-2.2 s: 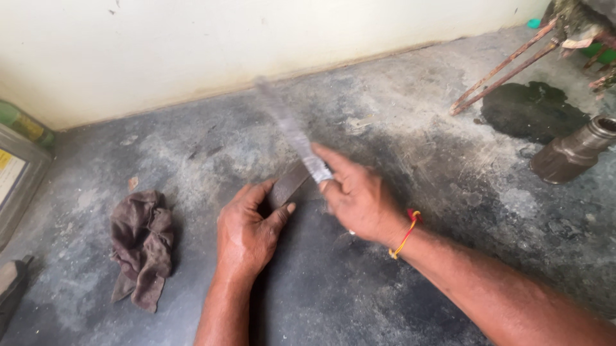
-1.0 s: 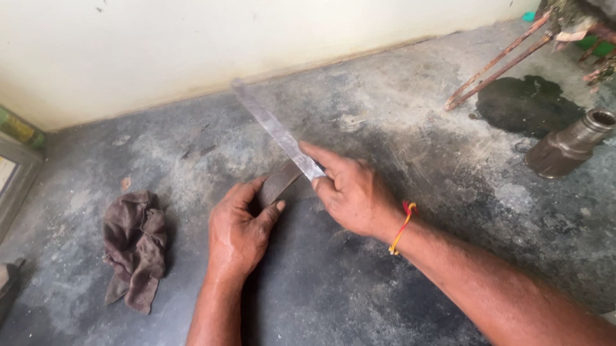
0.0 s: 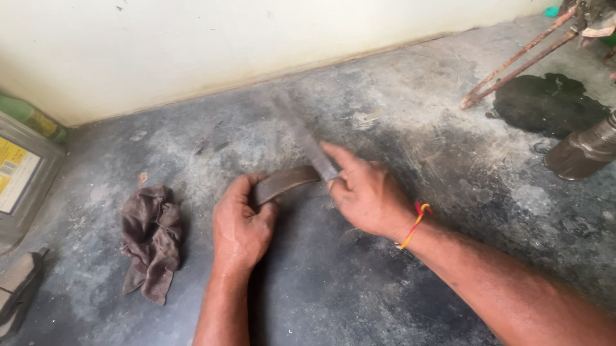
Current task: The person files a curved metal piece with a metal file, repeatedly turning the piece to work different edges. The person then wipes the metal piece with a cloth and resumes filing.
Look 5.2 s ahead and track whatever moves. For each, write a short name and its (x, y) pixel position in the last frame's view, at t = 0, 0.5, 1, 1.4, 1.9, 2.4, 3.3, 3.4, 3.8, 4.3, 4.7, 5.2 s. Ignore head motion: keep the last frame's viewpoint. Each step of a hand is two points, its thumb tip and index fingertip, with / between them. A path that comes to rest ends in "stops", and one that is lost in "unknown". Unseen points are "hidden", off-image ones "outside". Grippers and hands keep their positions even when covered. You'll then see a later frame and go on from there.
long flat metal file: (306, 139) (291, 139) (298, 141) (303, 141) (312, 152) (307, 148) (302, 143) (303, 148) (310, 151) (311, 125) (364, 127) (313, 148)
left hand: (270, 201)/(268, 182) (279, 197)/(270, 187) (279, 195)/(270, 185) (280, 195)/(272, 188) (281, 196)/(274, 191) (284, 200)/(274, 193) (283, 193)/(275, 189) (286, 195)/(277, 188) (285, 192)/(276, 187) (281, 197)/(275, 190) (285, 195)/(275, 186) (286, 197)/(277, 189)
right hand: (334, 181)/(330, 145) (328, 188)/(314, 146) (329, 193)/(321, 151) (337, 188)/(331, 156) (336, 194)/(326, 157) (335, 189)/(324, 152) (337, 191)/(324, 150) (331, 191)/(320, 148) (335, 195)/(323, 152) (347, 149)/(316, 134) (353, 138)/(344, 111) (326, 164)/(314, 143)

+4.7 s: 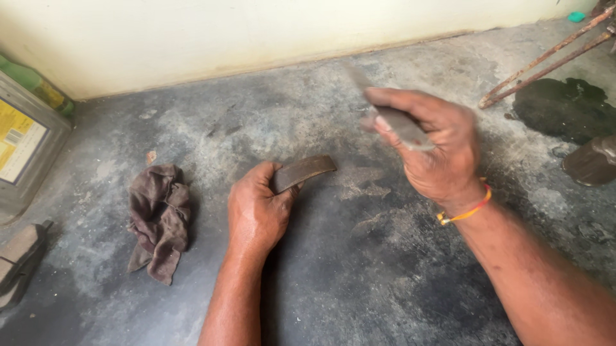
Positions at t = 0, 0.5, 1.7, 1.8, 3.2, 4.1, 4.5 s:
long flat metal file: (390, 113) (331, 133) (395, 181) (398, 186) (398, 182) (407, 192) (410, 191)
left hand: (297, 181)/(287, 172) (298, 183)/(289, 174) (298, 181)/(287, 181) (299, 180)/(288, 179) (293, 181)/(277, 184) (314, 178)/(287, 160) (310, 179)/(287, 162)
right hand: (377, 124)/(370, 96) (344, 150)/(333, 128) (338, 179)/(312, 146) (338, 177)/(315, 140) (341, 166)/(330, 134) (343, 175)/(338, 154) (333, 169)/(330, 142)

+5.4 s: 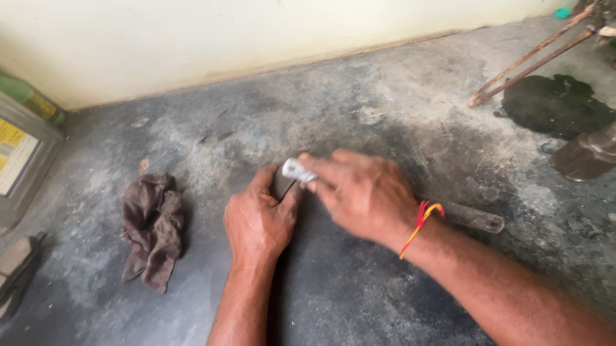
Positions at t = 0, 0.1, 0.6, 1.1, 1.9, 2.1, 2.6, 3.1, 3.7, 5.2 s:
long flat metal file: (395, 196) (402, 191) (395, 200) (396, 200) (382, 183) (383, 191) (369, 207) (393, 192) (417, 183) (410, 171)
curved metal brake shoe: (285, 182) (290, 177) (281, 184) (285, 179) (301, 190) (302, 192) (280, 203) (302, 188) (303, 189) (299, 184)
left hand: (302, 187)/(282, 171) (305, 182)/(280, 166) (300, 190)/(279, 178) (300, 191)/(282, 175) (294, 210)/(298, 185) (289, 206)/(295, 178) (269, 171)/(247, 157) (334, 217)/(289, 184) (311, 223)/(278, 176) (300, 211)/(288, 192)
right hand: (313, 187)/(307, 161) (324, 178)/(318, 151) (317, 188)/(310, 165) (313, 187)/(305, 164) (321, 170)/(323, 134) (328, 183)/(332, 166) (314, 200)/(312, 188) (330, 179)/(334, 166) (346, 168)/(344, 156) (324, 192)/(324, 191)

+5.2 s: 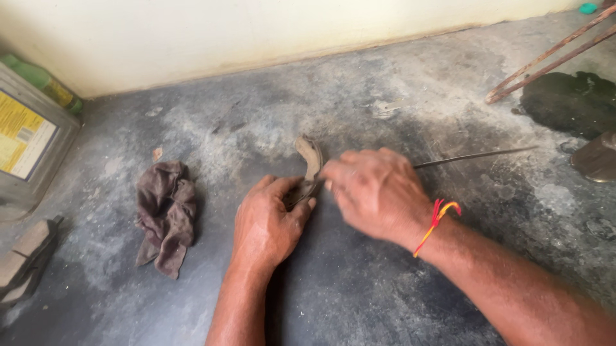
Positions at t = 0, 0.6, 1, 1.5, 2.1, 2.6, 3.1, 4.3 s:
long flat metal file: (424, 165) (377, 163) (366, 158) (365, 161) (403, 134) (395, 143) (415, 129) (398, 152)
left hand: (311, 203)/(300, 184) (305, 215)/(295, 183) (302, 214)/(296, 183) (303, 213)/(298, 184) (294, 214)/(292, 185) (299, 212)/(295, 186) stops
right hand: (335, 185)/(335, 183) (344, 176)/(347, 172) (349, 177)/(336, 175) (337, 183)/(328, 185) (330, 186)/(333, 183) (317, 199)/(321, 198) (333, 182)/(338, 179) (313, 192)/(319, 192)

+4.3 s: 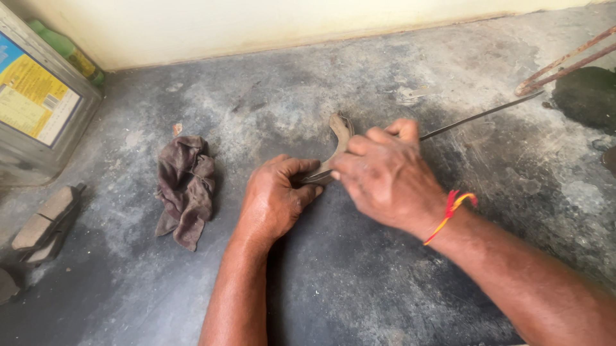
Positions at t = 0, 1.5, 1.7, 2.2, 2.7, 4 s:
long flat metal file: (425, 136) (438, 126) (425, 133) (413, 148) (465, 129) (460, 105)
left hand: (320, 190)/(315, 165) (322, 190)/(318, 166) (321, 189)/(316, 164) (323, 189)/(317, 165) (339, 191)/(324, 152) (319, 177)/(329, 163)
right hand: (333, 173)/(340, 173) (346, 171)/(353, 170) (334, 177)/(342, 176) (325, 181)/(326, 179) (360, 147)/(382, 144) (369, 148)/(367, 144)

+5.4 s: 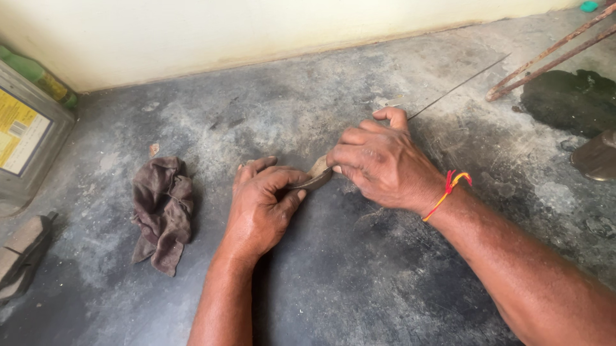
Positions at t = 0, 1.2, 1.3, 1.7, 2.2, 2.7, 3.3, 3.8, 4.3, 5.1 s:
long flat metal file: (414, 116) (405, 136) (402, 138) (402, 147) (421, 140) (401, 140) (404, 143) (437, 130) (453, 124) (420, 133)
curved metal brake shoe: (308, 180) (297, 183) (294, 182) (293, 184) (307, 182) (299, 183) (299, 187) (314, 181) (315, 179) (305, 181)
left hand: (308, 195)/(308, 177) (310, 193)/(299, 159) (306, 190)/(294, 152) (308, 191)/(295, 153) (313, 196)/(299, 153) (313, 196)/(299, 156) (314, 195)/(305, 180) (313, 196)/(306, 175) (319, 200)/(311, 170) (308, 200)/(293, 166)
right hand: (337, 170)/(335, 169) (313, 177)/(316, 177) (318, 180)/(316, 182) (312, 183)/(306, 181) (330, 169)/(331, 167) (315, 180)/(313, 180) (314, 182)/(313, 185) (350, 170)/(346, 171) (356, 148)/(355, 142) (329, 173)/(334, 173)

